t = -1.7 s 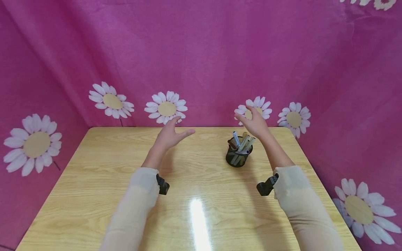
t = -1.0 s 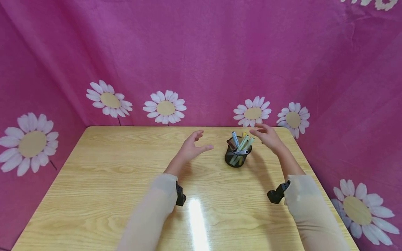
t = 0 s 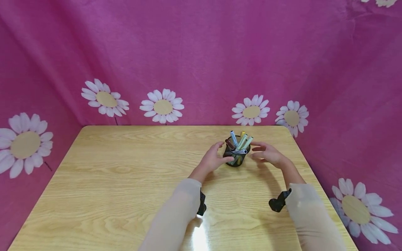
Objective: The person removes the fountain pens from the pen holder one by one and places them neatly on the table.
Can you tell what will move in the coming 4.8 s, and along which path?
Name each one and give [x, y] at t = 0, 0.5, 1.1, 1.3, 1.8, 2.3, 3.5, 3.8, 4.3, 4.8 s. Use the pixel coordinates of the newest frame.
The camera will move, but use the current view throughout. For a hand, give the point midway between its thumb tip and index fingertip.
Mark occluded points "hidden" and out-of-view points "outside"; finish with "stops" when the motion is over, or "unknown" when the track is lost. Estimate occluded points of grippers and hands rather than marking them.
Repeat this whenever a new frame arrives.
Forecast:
black mesh pen holder: [236, 153] [237, 153] [236, 153] [234, 153] [224, 153] [211, 154] [193, 155] stops
pale green pen: [246, 146] [246, 146] [245, 146] [243, 145] [233, 145] [219, 147] [201, 148] stops
pale lavender-blue pen: [239, 152] [240, 152] [239, 153] [237, 152] [226, 152] [213, 154] [193, 155] stops
left hand: [229, 148] [232, 148] [233, 147] [232, 147] [223, 147] [210, 148] [191, 149] [191, 151] [195, 149] [197, 149]
right hand: [250, 148] [246, 149] [242, 149] [240, 149] [230, 150] [219, 152] [201, 151] [207, 147] [207, 143] [205, 144]

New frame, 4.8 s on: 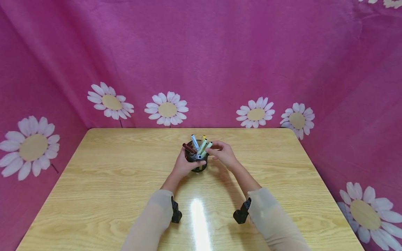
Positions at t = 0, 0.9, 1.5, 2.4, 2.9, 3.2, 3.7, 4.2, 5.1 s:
pale green pen: [205, 151] [206, 150] [209, 145] [213, 140] [218, 135] [222, 135] [226, 136] [228, 137] [230, 143]
right hand: [209, 146] [210, 145] [215, 136] [219, 127] [223, 122] [226, 121] [229, 122] [231, 123] [233, 128]

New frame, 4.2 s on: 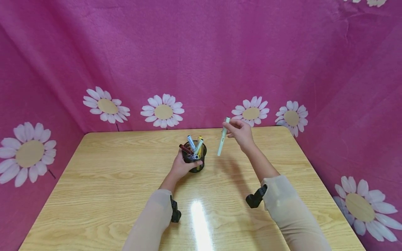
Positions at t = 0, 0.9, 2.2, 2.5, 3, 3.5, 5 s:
pale green pen: [224, 137] [226, 143] [223, 153] [221, 155] [220, 158] [218, 161] [219, 165]
right hand: [226, 122] [228, 127] [224, 138] [222, 140] [220, 144] [219, 146] [218, 151]

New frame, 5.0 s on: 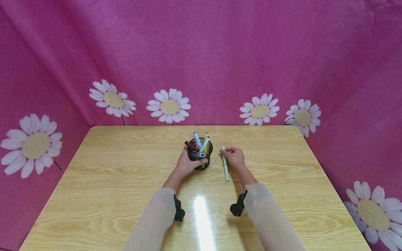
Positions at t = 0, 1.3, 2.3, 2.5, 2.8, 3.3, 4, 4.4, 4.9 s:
pale green pen: [225, 164] [225, 167] [225, 173] stops
right hand: [224, 149] [223, 150] [224, 145] [223, 143] [218, 145] [209, 151] [203, 153] [200, 154] [200, 155]

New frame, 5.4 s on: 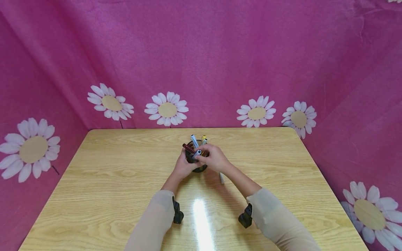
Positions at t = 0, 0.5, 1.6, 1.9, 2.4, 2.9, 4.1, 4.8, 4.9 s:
pale lavender-blue pen: [197, 155] [198, 150] [200, 146] [201, 144] [205, 143] [211, 140] [228, 150] [232, 158] [232, 159]
right hand: [198, 153] [200, 146] [203, 137] [203, 135] [207, 133] [214, 130] [229, 135] [231, 142] [231, 142]

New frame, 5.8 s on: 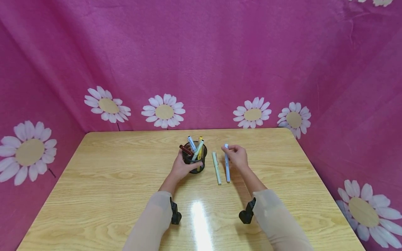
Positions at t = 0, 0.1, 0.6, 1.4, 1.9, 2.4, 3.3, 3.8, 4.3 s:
pale lavender-blue pen: [227, 163] [227, 164] [226, 165] [227, 167] [224, 167] stops

